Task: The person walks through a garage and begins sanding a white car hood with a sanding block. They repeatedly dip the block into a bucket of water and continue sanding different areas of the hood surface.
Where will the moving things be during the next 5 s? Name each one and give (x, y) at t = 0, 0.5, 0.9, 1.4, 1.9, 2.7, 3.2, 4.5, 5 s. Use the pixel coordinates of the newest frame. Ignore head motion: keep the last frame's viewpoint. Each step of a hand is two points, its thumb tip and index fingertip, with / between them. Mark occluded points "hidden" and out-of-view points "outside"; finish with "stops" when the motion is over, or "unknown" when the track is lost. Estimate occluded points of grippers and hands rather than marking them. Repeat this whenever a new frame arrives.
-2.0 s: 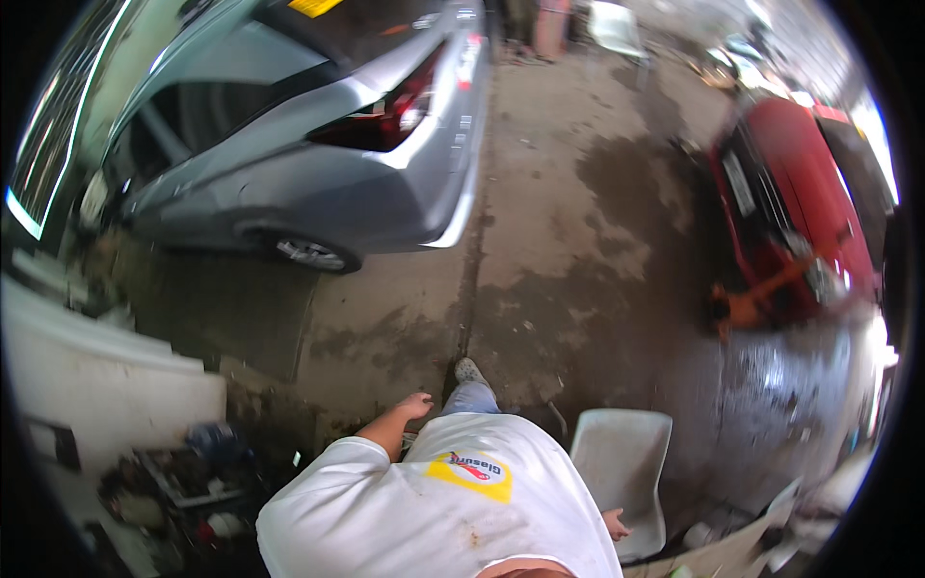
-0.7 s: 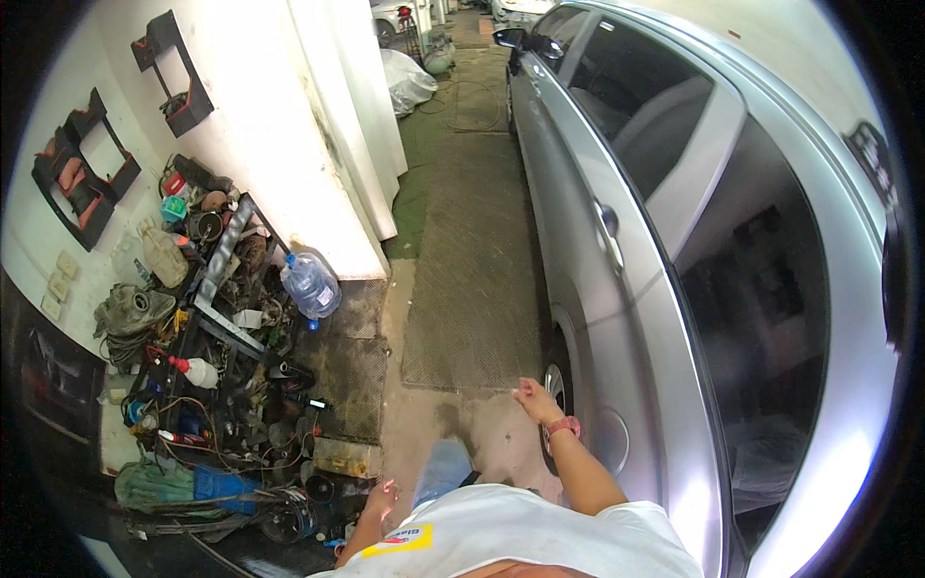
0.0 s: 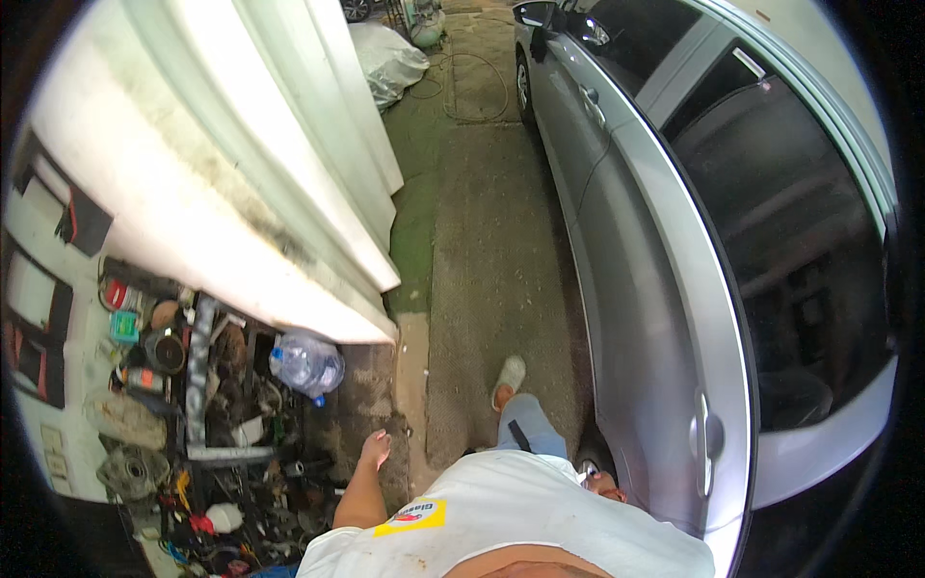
left hand: (388, 436)/(391, 437) (412, 347)/(410, 346) (414, 266)/(413, 276) (407, 118)/(405, 120) (430, 114)/(429, 121) (449, 44)/(447, 48) (454, 46)/(453, 50) (465, 14)/(464, 17) outside/(464, 0)
right hand: (585, 475)/(590, 477) (552, 246)/(562, 246) (522, 175)/(532, 176) (549, 184)/(562, 198) (490, 52)/(496, 53) (519, 74)/(526, 81) (507, 10)/(512, 12) outside (520, 7)/(523, 9)

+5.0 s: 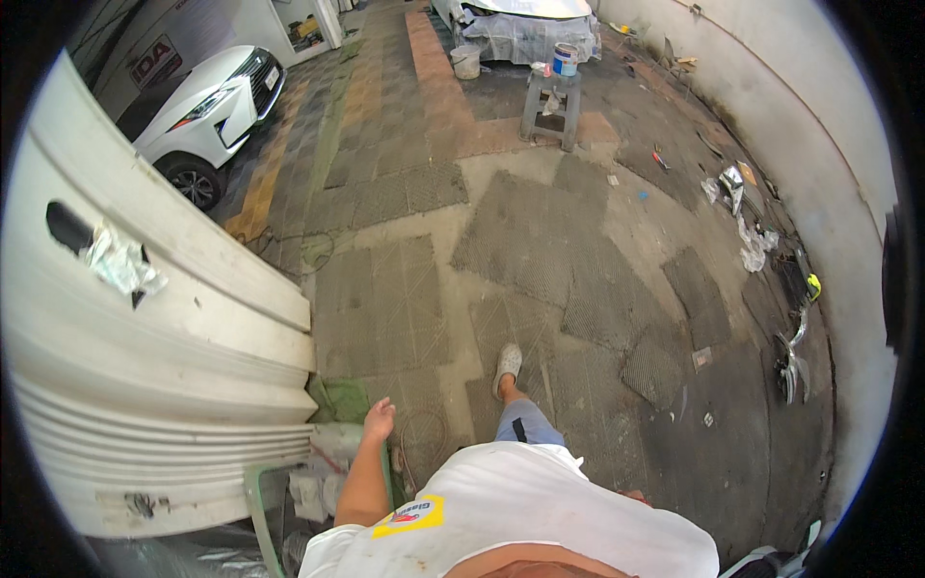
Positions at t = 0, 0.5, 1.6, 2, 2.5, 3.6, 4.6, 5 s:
dark blue rag: hidden hidden hidden outside outside outside (476, 20) (426, 41)
left hand: (393, 405)/(388, 399) (403, 378)/(405, 384) (369, 154)/(372, 158) (366, 118)/(368, 122) (377, 61)/(375, 65) (387, 24)/(385, 28) outside outside
right hand: (613, 490)/(621, 495) (497, 199)/(505, 195) (450, 86)/(458, 87) (444, 77)/(453, 80) (462, 87)/(469, 94) (467, 11)/(476, 7) (470, 17)/(472, 18) (427, 36)/(426, 41)

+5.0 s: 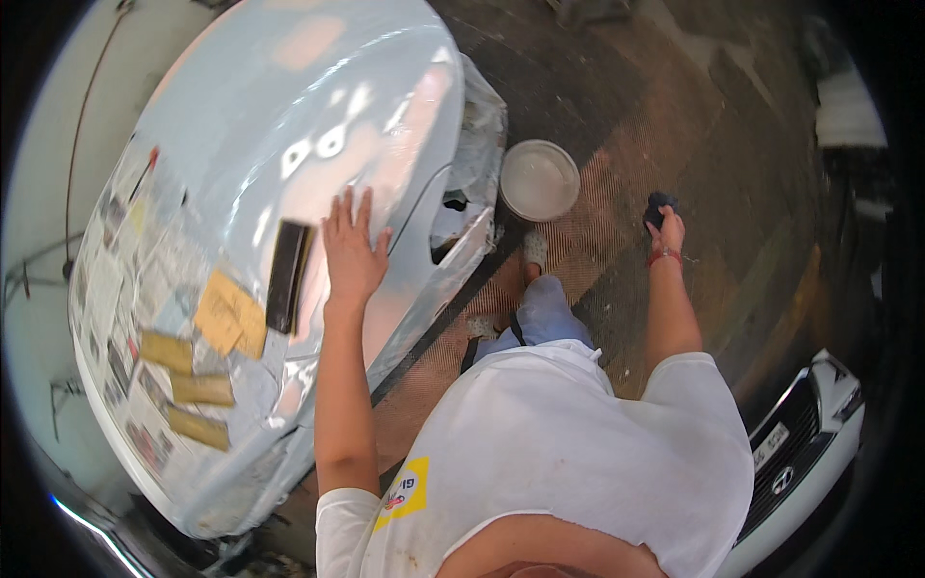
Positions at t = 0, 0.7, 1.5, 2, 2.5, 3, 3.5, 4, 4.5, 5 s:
black rectangular sanding block: (289, 276) (289, 276) (289, 276) (289, 276) (288, 303) (282, 293) (309, 200) (334, 149) (355, 145) (321, 190)
dark blue rag: (659, 210) (543, 189) (571, 164) (412, 126) (413, 131) (393, 91) (416, 104) (417, 104) stops
left hand: (385, 231)/(365, 191) (378, 261)/(330, 202) (407, 257)/(370, 199) (361, 217)/(324, 195) (320, 288)/(302, 260) (307, 288)/(293, 259) (328, 208)/(319, 171) (353, 158)/(345, 125) (372, 152)/(365, 118) (338, 197)/(330, 162)
right hand: (660, 206)/(661, 206) (546, 189)/(546, 178) (600, 145)/(575, 143) (384, 120)/(383, 110) (373, 109)/(382, 113) (360, 110)/(376, 91) (407, 117)/(415, 91) (408, 119)/(416, 92) (412, 120)/(423, 92) (415, 115)/(426, 88)

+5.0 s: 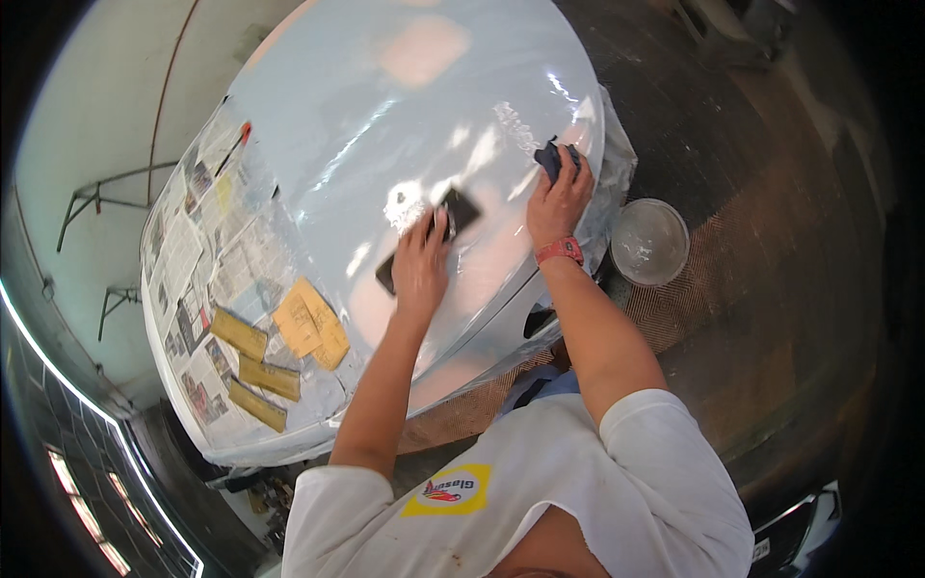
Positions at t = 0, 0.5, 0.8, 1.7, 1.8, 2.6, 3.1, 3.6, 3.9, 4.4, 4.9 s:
black rectangular sanding block: (428, 241) (392, 252) (367, 250) (395, 266) (395, 266) (395, 266) (395, 266) (395, 266) (388, 279) (421, 259) (385, 296)
dark blue rag: (556, 159) (558, 157) (549, 163) hidden hidden (818, 266) (431, 424) (338, 276) (373, 398) (390, 387) (388, 388)
left hand: (445, 244)/(442, 207) (407, 249)/(403, 219) (386, 250)/(383, 222) (447, 387)/(411, 375) (448, 394)/(410, 387) (471, 441)/(462, 435) (417, 429)/(412, 411) (354, 283)/(328, 289) (377, 370)/(358, 394) (384, 369)/(375, 396) (381, 369)/(374, 396)
right hand: (544, 171)/(562, 145) (548, 166)/(565, 142) (539, 170)/(556, 146) (765, 422)/(763, 417) (762, 427)/(760, 424) (807, 254)/(817, 236) (446, 416)/(442, 376) (553, 227)/(544, 210) (425, 292)/(382, 282) (435, 261)/(402, 288) (402, 300)/(374, 317)

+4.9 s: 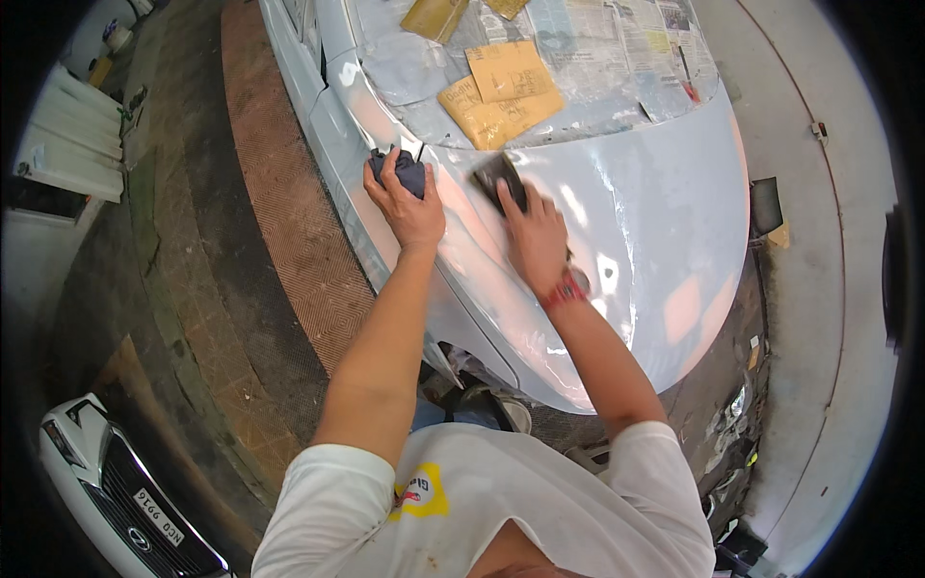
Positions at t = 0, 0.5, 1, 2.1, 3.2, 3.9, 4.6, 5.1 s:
black rectangular sanding block: (522, 211) (524, 251) (510, 192) (561, 270) (566, 270) (562, 191) (519, 185) (507, 239)
right hand: (514, 231)/(506, 193) (505, 258)/(503, 218) (488, 208)/(490, 168) (550, 276)/(551, 241) (560, 263)/(557, 225) (547, 189)/(555, 156) (503, 198)/(503, 159) (500, 254)/(493, 216)

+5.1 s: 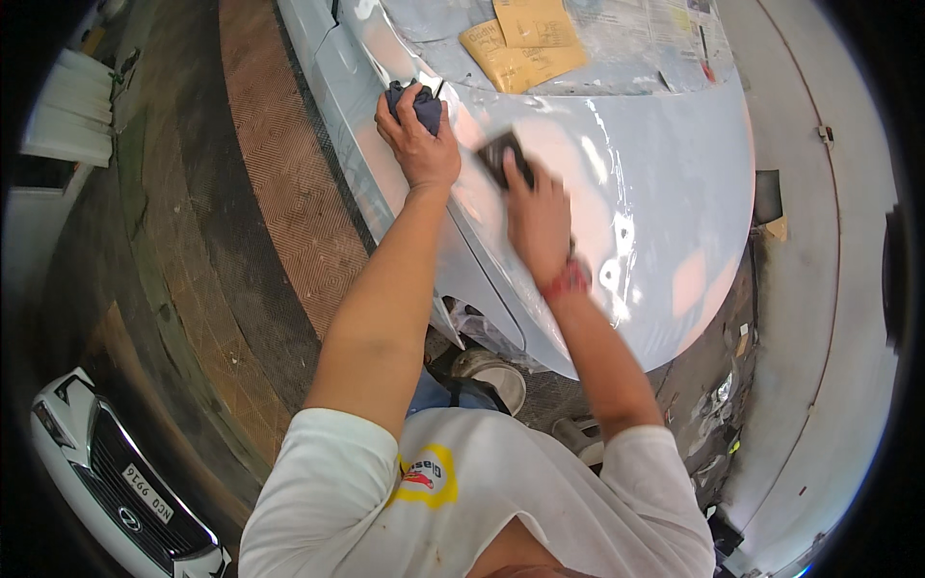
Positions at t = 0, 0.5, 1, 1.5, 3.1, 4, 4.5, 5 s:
black rectangular sanding block: (525, 189) (515, 183) (527, 187) (506, 175) (508, 264) (506, 201) (519, 209) (504, 219)
dark blue rag: (416, 107) (387, 115) (536, 120) (449, 48) (439, 44) (429, 32) (593, 208) (409, 475)
left hand: (446, 107)/(417, 84) (419, 106)/(403, 100) (530, 129)/(536, 109) (466, 55)/(467, 37) (459, 48)/(450, 29) (450, 37)/(442, 20) (514, 213)/(554, 208) (480, 229)/(517, 260)
right hand: (517, 204)/(512, 163) (491, 184)/(493, 144) (472, 173)/(481, 145) (470, 186)/(479, 148) (485, 270)/(483, 236) (466, 189)/(482, 157) (606, 174)/(589, 178) (426, 470)/(420, 466)

